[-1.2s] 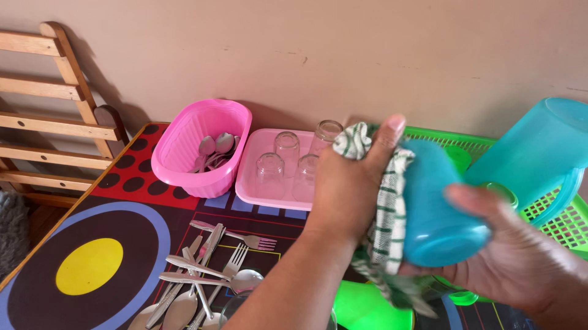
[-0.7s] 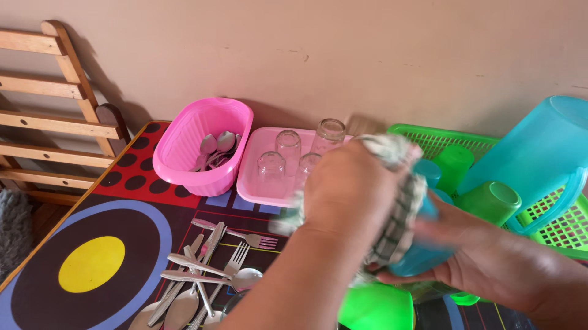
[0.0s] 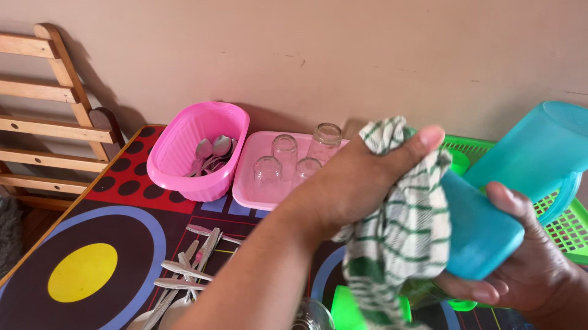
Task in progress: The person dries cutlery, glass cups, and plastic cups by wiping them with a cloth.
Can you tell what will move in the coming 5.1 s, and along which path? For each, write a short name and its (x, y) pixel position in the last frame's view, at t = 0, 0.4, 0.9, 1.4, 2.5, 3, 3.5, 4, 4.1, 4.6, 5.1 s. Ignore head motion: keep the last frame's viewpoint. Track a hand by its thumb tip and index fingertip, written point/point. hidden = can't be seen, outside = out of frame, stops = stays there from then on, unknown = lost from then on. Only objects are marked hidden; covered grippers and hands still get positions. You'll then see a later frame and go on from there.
blue plastic cup: (473, 225) (452, 192) (448, 192) (460, 189) (428, 171) (432, 183) (440, 199) (449, 185) (443, 181) (472, 205) (446, 148)
green and white checked cloth: (404, 220) (404, 201) (398, 209) (419, 209) (436, 199) (401, 200) (379, 202) (373, 201) (441, 213) (431, 233) (414, 164)
left hand: (442, 121)/(435, 146) (461, 117)/(400, 88) (467, 240)/(466, 232) (471, 219)/(451, 208) (477, 219)/(442, 212) (468, 232)/(436, 224) (461, 243)/(438, 237) (452, 241)/(448, 216) (471, 237)/(461, 220) (471, 241)/(464, 224) (435, 159)/(417, 139)
right hand: (498, 181)/(425, 214) (466, 167)/(416, 178) (446, 165)/(414, 180) (466, 162)/(425, 166) (443, 167)/(408, 178) (455, 169)/(416, 176) (454, 177)/(423, 181) (465, 143)/(421, 161) (471, 147)/(430, 158) (463, 161)/(427, 177) (472, 149)/(417, 153)

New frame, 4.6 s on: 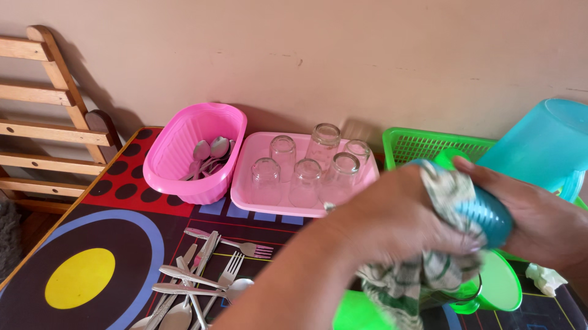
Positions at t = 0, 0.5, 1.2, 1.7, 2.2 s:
blue plastic cup: (473, 206) (446, 149) (460, 187) (455, 184) (467, 179)
green and white checked cloth: (432, 238) (414, 167) (400, 192) (393, 200) (401, 195)
left hand: (474, 247)/(466, 229) (436, 162)/(416, 141) (459, 140)/(436, 146) (430, 137)/(424, 145) (433, 100)/(435, 123)
right hand: (463, 161)/(427, 178) (473, 151)/(416, 154) (447, 193)/(416, 163) (453, 177)/(418, 167) (493, 164)/(426, 165)

